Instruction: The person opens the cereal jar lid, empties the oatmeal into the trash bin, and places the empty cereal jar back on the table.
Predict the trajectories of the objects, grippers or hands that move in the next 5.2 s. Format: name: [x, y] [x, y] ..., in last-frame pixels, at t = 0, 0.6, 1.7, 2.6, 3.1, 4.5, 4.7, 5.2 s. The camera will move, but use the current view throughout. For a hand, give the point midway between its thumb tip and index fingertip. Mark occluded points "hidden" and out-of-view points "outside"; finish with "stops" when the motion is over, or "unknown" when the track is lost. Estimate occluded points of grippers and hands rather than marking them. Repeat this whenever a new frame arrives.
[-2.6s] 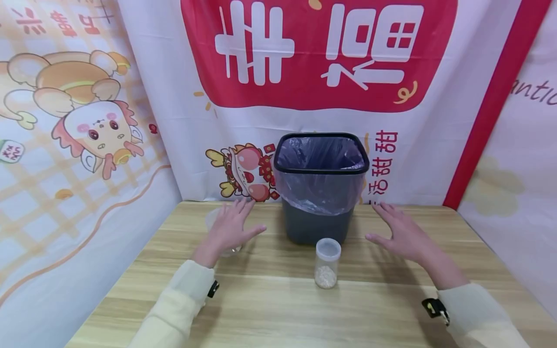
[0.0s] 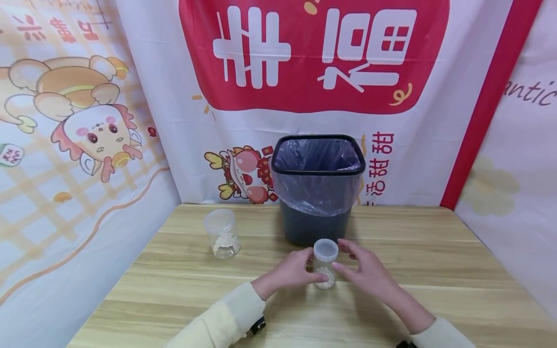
clear plastic cereal jar: [325, 269] [325, 270] [320, 272] [315, 278] [311, 281] [312, 273] [312, 273] [310, 279]
left hand: [319, 267] [322, 268] [314, 272] [311, 280] [308, 284] [309, 274] [309, 275] [306, 279]
right hand: [330, 252] [330, 250] [325, 251] [320, 254] [316, 258] stops

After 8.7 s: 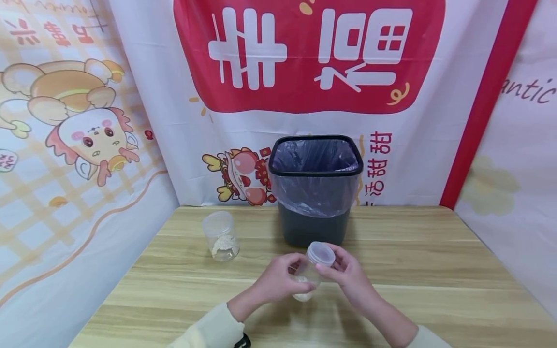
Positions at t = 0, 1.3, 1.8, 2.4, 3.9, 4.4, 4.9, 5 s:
round translucent jar lid: [321, 254] [322, 259] [321, 257] [319, 256] [346, 233] [360, 230] [370, 231] [371, 233]
right hand: [314, 256] [315, 257] [314, 256] [314, 254] [340, 234] [356, 230] [364, 228] [366, 229]

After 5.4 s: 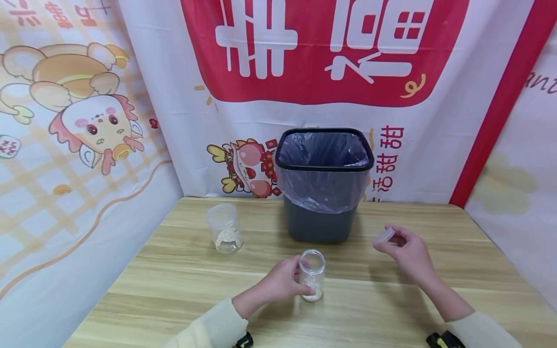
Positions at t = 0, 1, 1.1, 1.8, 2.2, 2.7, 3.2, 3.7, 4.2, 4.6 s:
round translucent jar lid: [384, 236] [385, 258] stops
left hand: [308, 279] [309, 280] [309, 280] [309, 280] [309, 280] [309, 280] [309, 273] [308, 271] [309, 267] [308, 265]
right hand: [376, 232] [380, 259] [379, 259] [375, 260] [375, 262] [375, 260] [367, 257] [351, 268] [342, 269] [330, 271]

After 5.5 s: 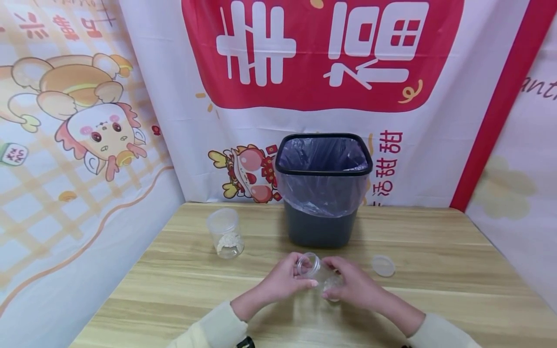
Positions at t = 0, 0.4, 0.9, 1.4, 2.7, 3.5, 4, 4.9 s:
clear plastic cereal jar: [320, 276] [321, 276] [325, 274] [334, 267] [344, 261] [360, 238] [378, 190] [365, 131]
left hand: [308, 273] [309, 273] [307, 265] [298, 225] [293, 160] [292, 163] stops
right hand: [316, 278] [316, 278] [319, 276] [327, 270] [337, 267] [351, 244] [368, 199] [359, 136]

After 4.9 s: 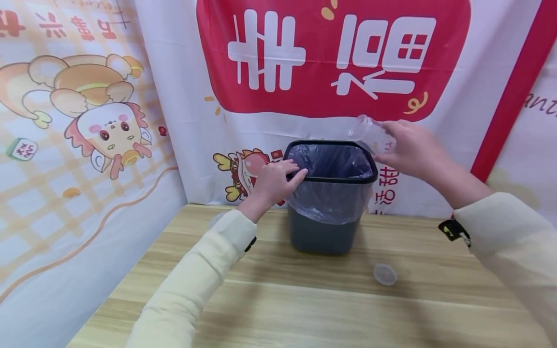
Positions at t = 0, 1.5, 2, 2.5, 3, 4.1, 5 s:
clear plastic cereal jar: [374, 138] [349, 143] [348, 147] [347, 149] [347, 151] [341, 149] [339, 144]
right hand: [368, 143] [350, 143] [351, 146] [350, 146] [346, 146] [336, 151] [335, 144]

